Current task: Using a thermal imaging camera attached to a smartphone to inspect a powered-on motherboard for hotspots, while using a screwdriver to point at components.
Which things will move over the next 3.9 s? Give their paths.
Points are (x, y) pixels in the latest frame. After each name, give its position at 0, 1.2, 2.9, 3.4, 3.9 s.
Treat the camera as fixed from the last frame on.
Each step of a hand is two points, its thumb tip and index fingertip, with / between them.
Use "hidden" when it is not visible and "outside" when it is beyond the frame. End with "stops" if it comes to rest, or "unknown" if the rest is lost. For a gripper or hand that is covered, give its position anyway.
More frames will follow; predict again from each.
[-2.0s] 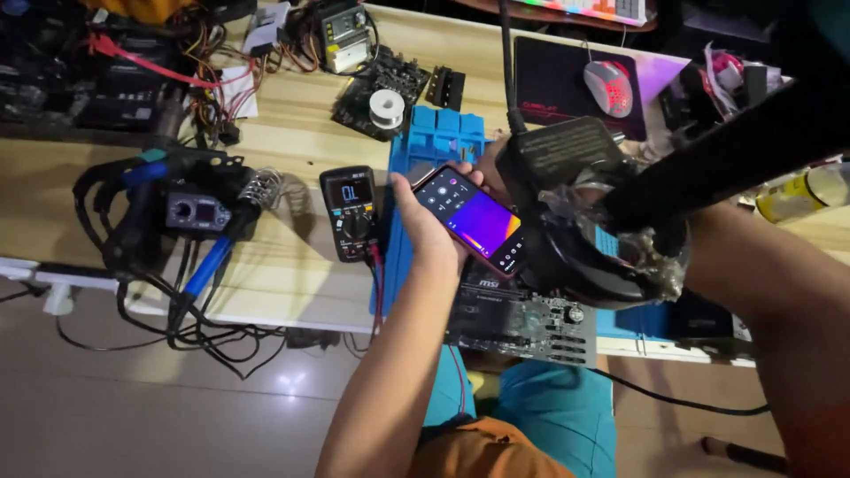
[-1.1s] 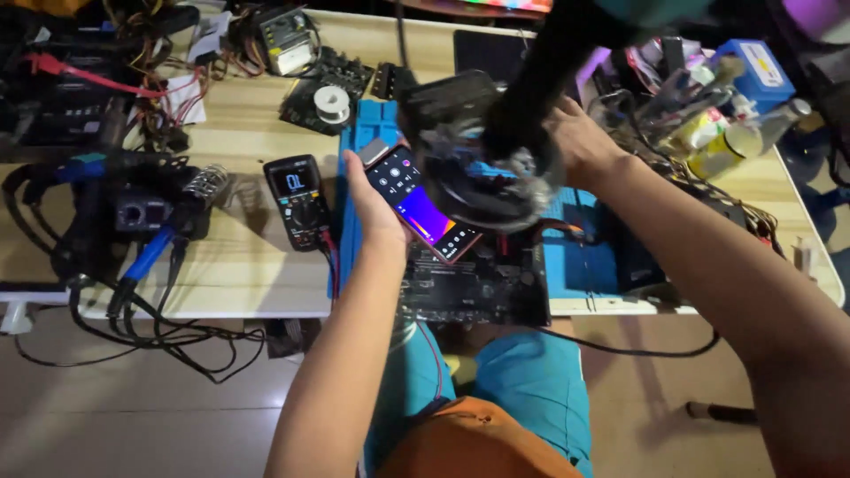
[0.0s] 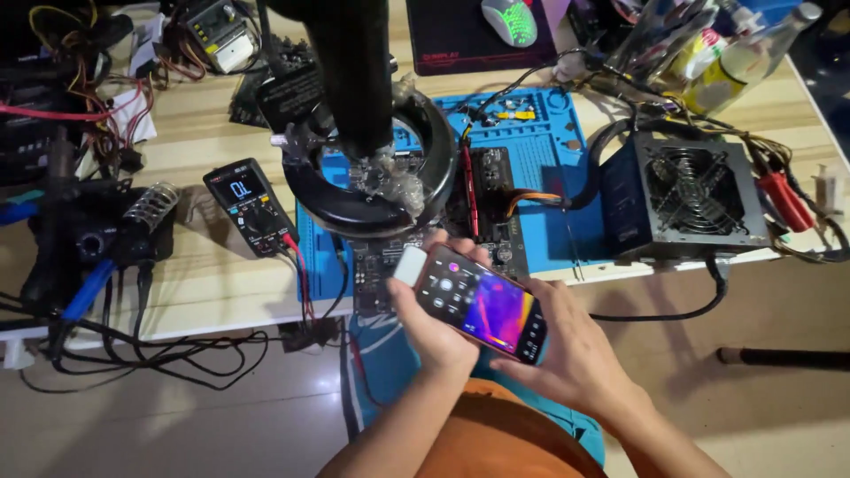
red-cased smartphone with thermal camera attachment: (478, 303) (557, 338) (566, 348) (559, 337) (529, 363)
left hand: (392, 287)/(442, 240) (8, 380)/outside unknown
right hand: (494, 366)/(524, 280) (575, 393)/(593, 312) (591, 407)/(617, 324) (580, 393)/(612, 313) (556, 416)/(575, 329)

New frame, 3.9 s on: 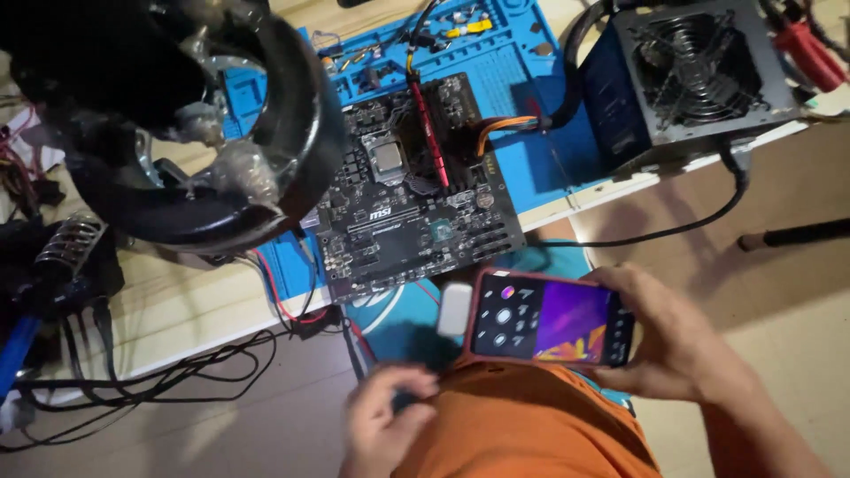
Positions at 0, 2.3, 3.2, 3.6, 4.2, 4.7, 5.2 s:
red-cased smartphone with thermal camera attachment: (546, 320) (488, 341) (422, 353) (404, 363) (401, 373) (394, 389) (392, 387)
red-handled screwdriver: (546, 134) (565, 127) (547, 194) (636, 211) (563, 263) (530, 280) (523, 279)
left hand: (396, 384)/(398, 357) outside/(454, 412) (338, 315)/(406, 288) (336, 332)/(394, 294) (345, 344)/(391, 309) (329, 347)/(382, 329) (325, 346)/(380, 327)
right hand: (584, 370)/(590, 274) (575, 201)/(576, 187) (593, 225)/(605, 231) (566, 263)/(565, 257) (499, 269)/(498, 266) (486, 274)/(483, 272) (482, 272)/(476, 269)

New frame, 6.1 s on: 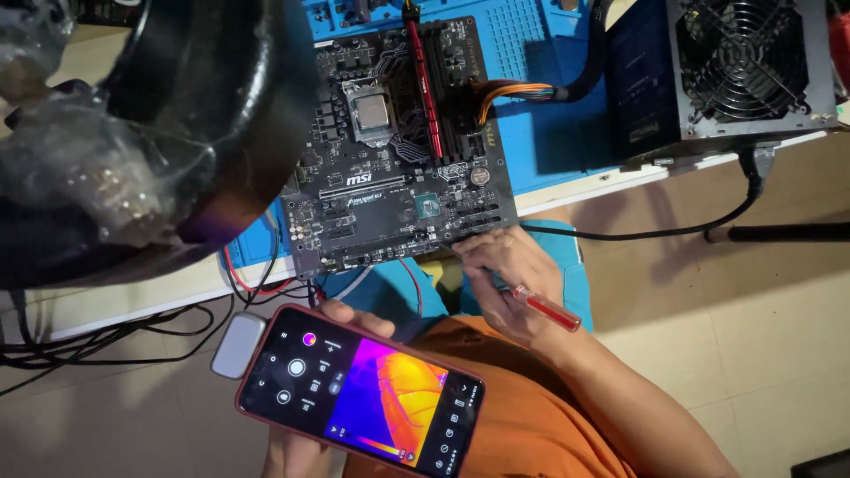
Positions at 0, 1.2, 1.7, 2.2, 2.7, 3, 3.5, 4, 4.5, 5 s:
red-cased smartphone with thermal camera attachment: (355, 389) (351, 392) (352, 390) (352, 391) (351, 393) (355, 392) (350, 399) (342, 405) stops
red-handled screwdriver: (521, 293) (512, 304) (518, 301) (520, 299) (516, 302) (513, 304) (513, 311) (530, 300) (500, 291) (531, 277)
left hand: (288, 354)/(346, 317) (275, 350)/(341, 320) (300, 365)/(342, 317) (305, 385)/(332, 318) (293, 453)/(331, 320) (290, 367)/(345, 319) (280, 360)/(319, 326) (275, 472)/(297, 331) outside/(289, 330) (290, 414)/(295, 330)
right hand: (471, 264)/(464, 265) (466, 275)/(462, 274) (471, 268)/(467, 270) (471, 268)/(468, 271) (471, 268)/(467, 270) (469, 269)/(465, 271) (468, 275)/(464, 277) (479, 288)/(474, 286) (465, 281)/(460, 284) (472, 265)/(468, 266)

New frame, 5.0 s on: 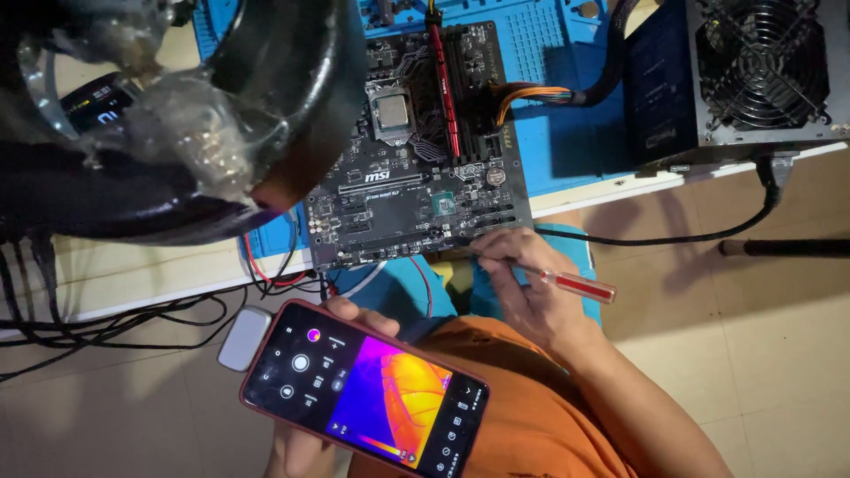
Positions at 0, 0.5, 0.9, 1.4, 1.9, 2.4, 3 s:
red-handled screwdriver: (545, 275) (541, 273) (532, 276) (537, 276) (532, 287) stops
left hand: (308, 394)/(314, 314) (302, 442)/(346, 315) (307, 442)/(341, 314) (310, 414)/(337, 313) (301, 367)/(358, 315) (308, 341)/(361, 317) (313, 341)/(363, 311)

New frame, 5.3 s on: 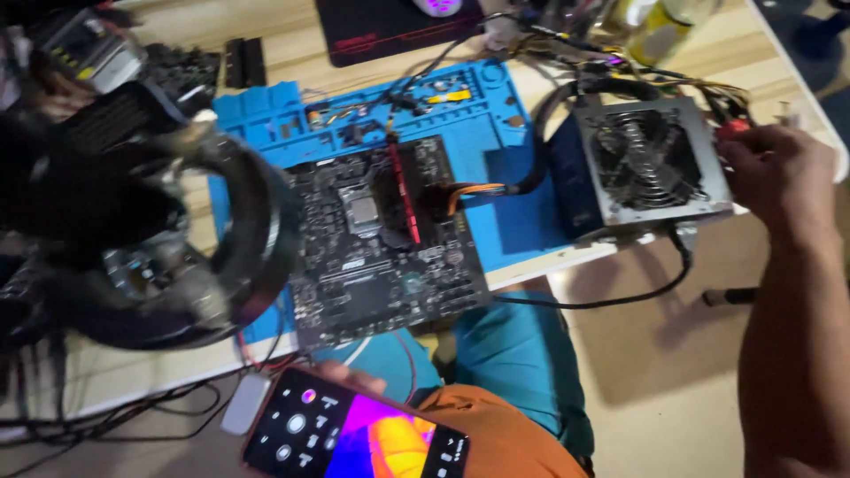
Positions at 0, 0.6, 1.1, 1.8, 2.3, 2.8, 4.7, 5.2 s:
red-cased smartphone with thermal camera attachment: (351, 433) (449, 415) (488, 388) (521, 296) (423, 310) (412, 317) (352, 292) (360, 297)
left hand: outside/(302, 397) (404, 472)/(416, 347) (474, 458)/(467, 333) (348, 382)/(332, 341) (327, 332)/(301, 286) (325, 336)/(299, 287) unknown
right hand: (724, 152)/(729, 149) (592, 409)/(566, 321) (526, 449)/(525, 344) (557, 348)/(551, 255) (466, 347)/(445, 266) (465, 355)/(434, 273) (413, 336)/(377, 244) (415, 342)/(384, 247)

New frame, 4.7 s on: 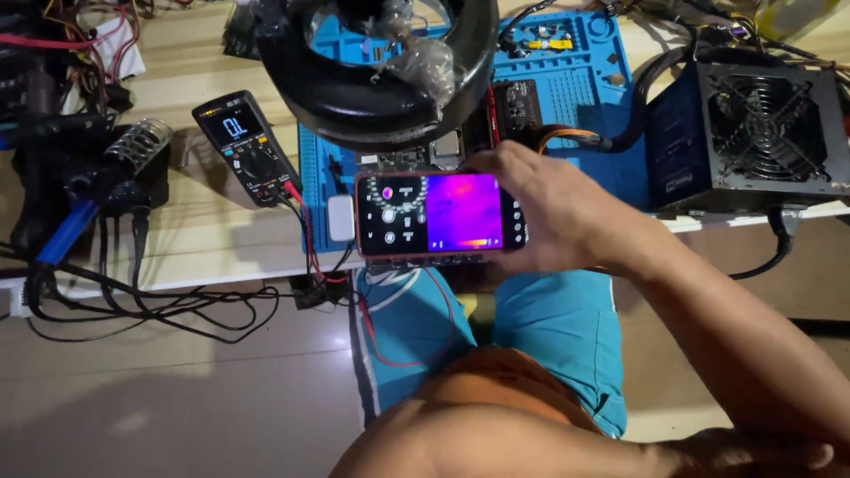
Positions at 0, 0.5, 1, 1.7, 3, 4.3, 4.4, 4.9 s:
red-cased smartphone with thermal camera attachment: (436, 214) (444, 218) (471, 197) (469, 199) (464, 209) (457, 211) stops
right hand: (487, 269)/(471, 169) (490, 274)/(479, 171) (515, 247)/(511, 153) (502, 262)/(503, 157) (495, 277)/(500, 163) (487, 282)/(488, 165) stops

